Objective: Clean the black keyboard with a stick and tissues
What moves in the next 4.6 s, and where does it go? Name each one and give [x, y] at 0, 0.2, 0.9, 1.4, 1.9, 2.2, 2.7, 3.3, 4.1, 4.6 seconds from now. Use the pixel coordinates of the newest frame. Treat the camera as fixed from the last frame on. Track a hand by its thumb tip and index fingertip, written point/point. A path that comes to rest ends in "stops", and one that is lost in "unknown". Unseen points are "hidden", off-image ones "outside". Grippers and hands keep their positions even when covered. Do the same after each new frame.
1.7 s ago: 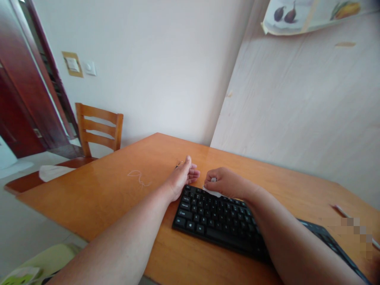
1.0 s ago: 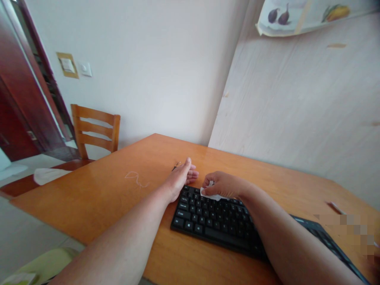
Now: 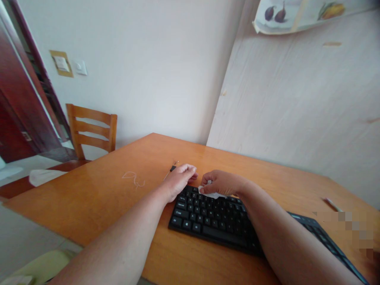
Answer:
white tissue: [211, 193] [212, 194] [214, 193] [217, 193] [223, 193] [217, 193] [209, 192] [210, 193] [219, 195] [230, 194]
left hand: [198, 168]/[198, 173] [198, 168]/[198, 173] [200, 172]/[200, 175] [200, 176]/[202, 174] [201, 179]/[203, 176] [200, 181]/[203, 177] [196, 179]/[202, 176] [195, 177]/[200, 174] [196, 177]/[200, 174] [201, 181]/[203, 179]
right hand: [202, 193]/[205, 192] [203, 192]/[205, 191] [205, 194]/[205, 192] [210, 197]/[206, 192] [212, 196]/[214, 193] [204, 194]/[208, 192] [195, 193]/[203, 191] [195, 194]/[203, 191] [204, 193]/[212, 193] [217, 185]/[219, 186]

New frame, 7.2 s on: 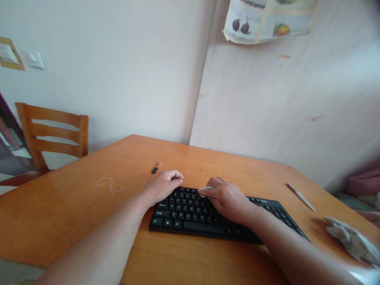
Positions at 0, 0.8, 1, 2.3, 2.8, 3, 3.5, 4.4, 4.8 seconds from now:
white tissue: [205, 191] [211, 193] [211, 191] [212, 191] [221, 188] [218, 192] [216, 194] [216, 193] [222, 187]
right hand: [211, 196]/[203, 199] [218, 195]/[207, 197] [218, 194]/[209, 196] [219, 196]/[210, 199] [224, 191]/[219, 194] [223, 193]/[215, 195] [222, 196]/[214, 200] [223, 196]/[215, 199] [226, 189]/[220, 193]

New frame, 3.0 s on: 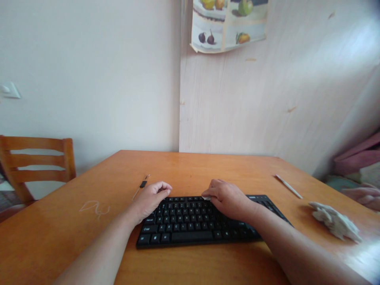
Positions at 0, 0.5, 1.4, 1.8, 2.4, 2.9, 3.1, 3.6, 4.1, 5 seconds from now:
white tissue: [207, 197] [205, 199] [204, 198] [211, 191] [210, 198] [211, 202] [210, 199] [219, 192] [218, 198] [225, 193]
right hand: [211, 197]/[204, 200] [210, 201]/[204, 205] [211, 200]/[205, 204] [214, 192]/[209, 197] [216, 198]/[210, 203] [215, 200]/[211, 206] [215, 198]/[211, 204] [222, 191]/[221, 198] [222, 197]/[219, 204] [226, 191]/[222, 195]

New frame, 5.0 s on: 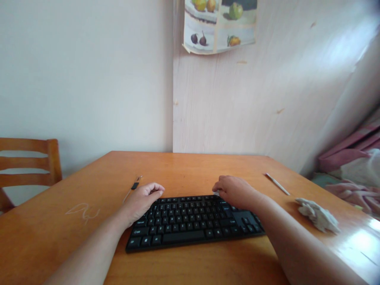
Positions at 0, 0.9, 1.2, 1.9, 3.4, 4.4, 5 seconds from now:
white tissue: [217, 192] [215, 191] [215, 192] [222, 198] [226, 199] stops
right hand: [219, 191]/[215, 194] [214, 193]/[213, 194] [214, 193]/[213, 195] [220, 196]/[217, 196] [226, 195]/[222, 198] [228, 196]/[226, 202] [229, 198]/[228, 204]

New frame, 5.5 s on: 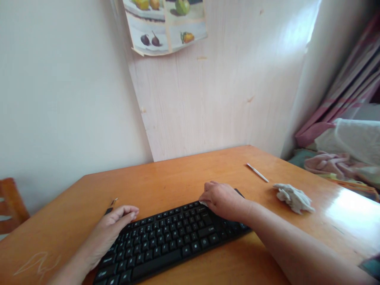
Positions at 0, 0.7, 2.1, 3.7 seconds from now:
white tissue: [204, 203] [210, 203] [217, 203] [222, 198]
right hand: [205, 200]/[207, 206] [213, 200]/[214, 207] [217, 198]/[214, 202] [223, 195]/[218, 197]

